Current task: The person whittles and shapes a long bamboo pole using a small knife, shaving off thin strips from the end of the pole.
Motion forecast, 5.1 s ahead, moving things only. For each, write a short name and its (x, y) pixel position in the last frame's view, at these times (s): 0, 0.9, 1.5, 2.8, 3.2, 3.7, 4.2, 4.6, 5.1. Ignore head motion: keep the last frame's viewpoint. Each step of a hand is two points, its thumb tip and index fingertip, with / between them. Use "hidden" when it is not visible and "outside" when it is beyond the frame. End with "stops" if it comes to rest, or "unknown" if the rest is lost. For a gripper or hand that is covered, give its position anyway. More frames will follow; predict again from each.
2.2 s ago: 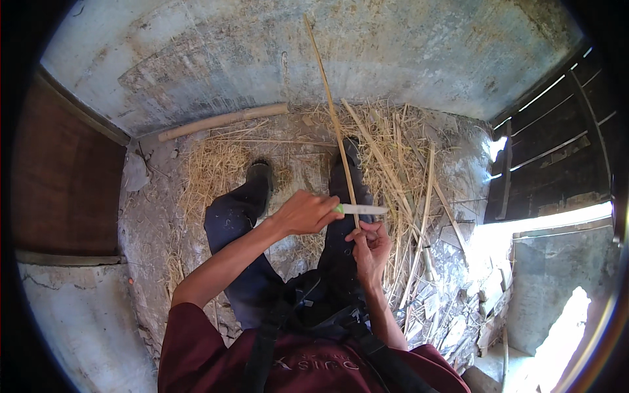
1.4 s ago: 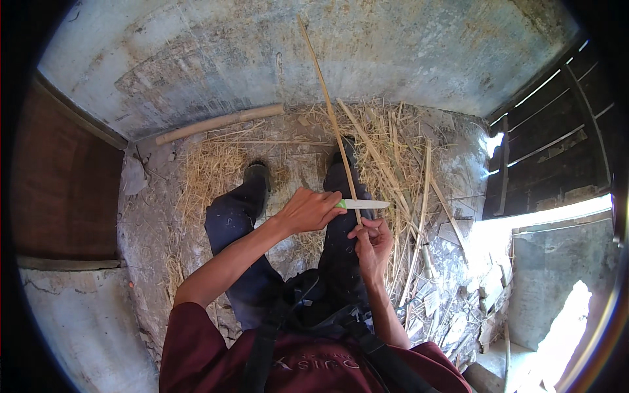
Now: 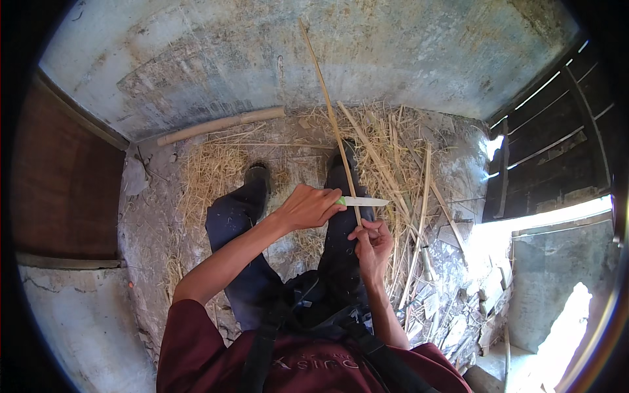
small knife with green handle: (354, 201) (353, 198) (353, 196) (351, 197) (351, 196) (344, 172) (332, 160) (343, 189) (349, 199)
left hand: (342, 205)/(332, 198) (342, 206)/(330, 199) (345, 205)/(331, 198) (342, 205)/(330, 200) (341, 206)/(330, 198) (336, 187)/(324, 183) (327, 175)/(315, 172) (335, 198)/(325, 192) (340, 207)/(327, 199)

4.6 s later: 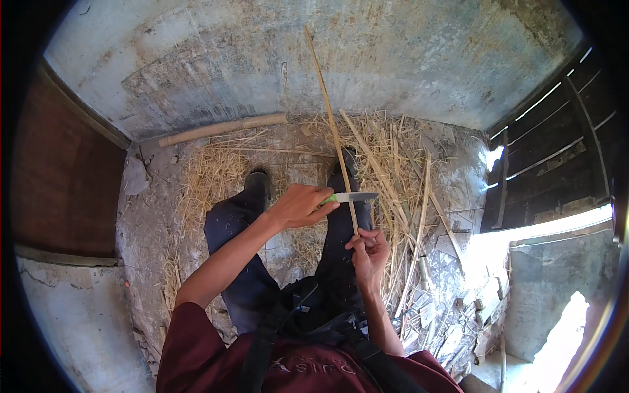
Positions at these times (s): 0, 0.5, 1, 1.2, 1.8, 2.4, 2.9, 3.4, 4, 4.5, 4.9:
small knife with green handle: (344, 197) (350, 208) (349, 208) (351, 207) (348, 203) (351, 208) (349, 203) (338, 176) (349, 211) (353, 214) (356, 212)
left hand: (335, 206)/(325, 200) (340, 215)/(327, 208) (343, 216)/(327, 211) (345, 214)/(330, 209) (342, 210)/(327, 205) (344, 209)/(327, 205) (343, 210)/(327, 206) (335, 188)/(319, 187) (341, 224)/(326, 216) (345, 226)/(327, 220) (349, 224)/(332, 218)
right hand: (355, 237)/(358, 234) (355, 236)/(359, 234) (355, 236)/(359, 234) (356, 236)/(360, 234) (356, 236)/(360, 233) (357, 236)/(361, 233) (357, 236)/(362, 234) (355, 236)/(359, 234) (357, 236)/(375, 218) (358, 237)/(382, 214) (362, 236)/(384, 212)

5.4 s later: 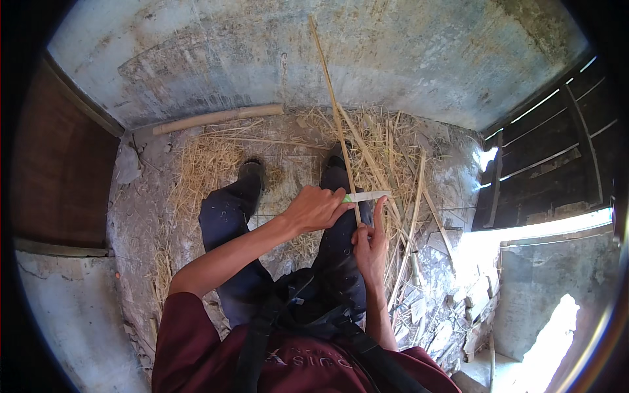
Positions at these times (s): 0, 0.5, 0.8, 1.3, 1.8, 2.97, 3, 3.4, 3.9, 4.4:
long thin bamboo strip: (338, 122) (341, 123) (339, 119) (337, 119) (340, 120) (327, 124) (325, 122) (295, 113) (267, 104) (264, 76)
small knife with green handle: (358, 196) (360, 194) (355, 182) (330, 139) (354, 191) (338, 170) (337, 168) (310, 154) (291, 146) (286, 134)
left hand: (352, 207)/(332, 202) (353, 200)/(335, 195) (348, 193)/(332, 187) (327, 150)/(315, 148) (344, 199)/(329, 191) (351, 197)/(338, 182) (351, 198)/(337, 182) (321, 183)/(308, 177) (298, 173)/(286, 155) (285, 165)/(277, 146)
right hand: (364, 228)/(386, 198) (366, 228)/(385, 194) (364, 227)/(381, 197) (360, 226)/(362, 216) (361, 227)/(363, 217) (353, 231)/(358, 222) (351, 231)/(356, 222) (328, 222)/(331, 205) (290, 173)/(295, 156) (283, 156)/(286, 156)

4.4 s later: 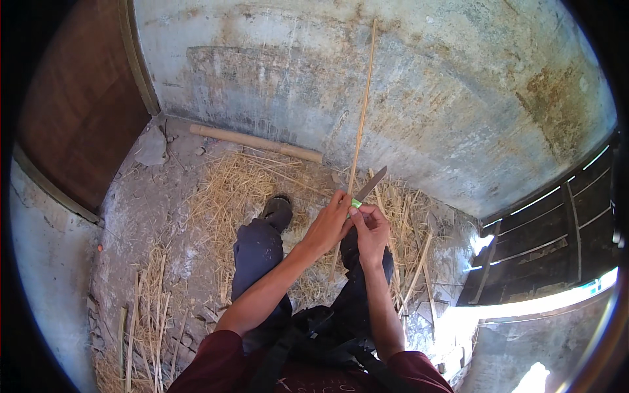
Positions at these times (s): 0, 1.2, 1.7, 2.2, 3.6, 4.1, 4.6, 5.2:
long thin bamboo strip: (360, 138) (360, 154) (345, 150) (336, 156) (332, 153) (336, 147) (342, 149) (344, 148)
small knife with green handle: (362, 194) (372, 168) (354, 162) (318, 228) (287, 254) (320, 215) (303, 250) (308, 249)
left hand: (351, 219)/(351, 200) (351, 217)/(345, 200) (307, 258)/(311, 263) (306, 250)/(303, 257) (279, 245)/(282, 248) (292, 244)/(294, 246) (301, 251)/(303, 258) (306, 251)/(305, 254)
right hand: (354, 211)/(355, 211) (358, 171)/(354, 168) (349, 165)/(343, 165) (325, 233)/(331, 225) (295, 263)/(302, 260) (321, 222)/(330, 223) (309, 258)/(319, 248) (313, 261)/(323, 254)

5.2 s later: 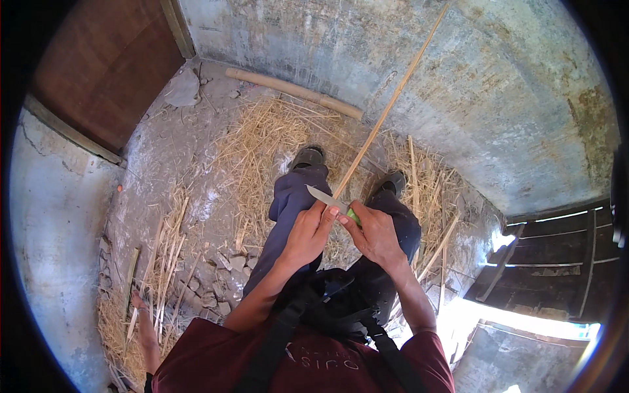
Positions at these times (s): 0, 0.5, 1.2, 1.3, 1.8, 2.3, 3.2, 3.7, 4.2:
right hand: (340, 219)/(352, 213) (337, 216)/(351, 213) (338, 211)/(354, 208) (339, 210)/(354, 208) (341, 217)/(355, 219) (343, 213)/(357, 213) (339, 212)/(353, 212) (338, 204)/(356, 208) (342, 205)/(359, 212)

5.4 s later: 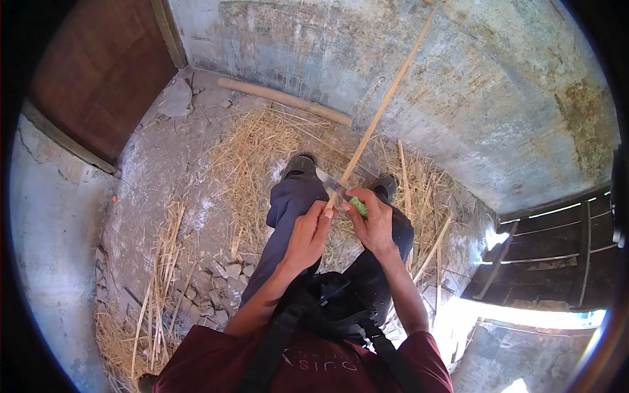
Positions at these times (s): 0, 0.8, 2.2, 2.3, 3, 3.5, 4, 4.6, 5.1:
small knife with green handle: (342, 192) (332, 193) (345, 172) (343, 174) (359, 149) (365, 141) (390, 112) (416, 95) (352, 174)
right hand: (343, 203)/(350, 191) (334, 198)/(339, 198) (348, 175)/(356, 176) (347, 177)/(355, 179) (360, 155)/(367, 157) (370, 147)/(373, 146) (388, 115)/(392, 118) (416, 103)/(417, 106) (341, 171)/(361, 151)

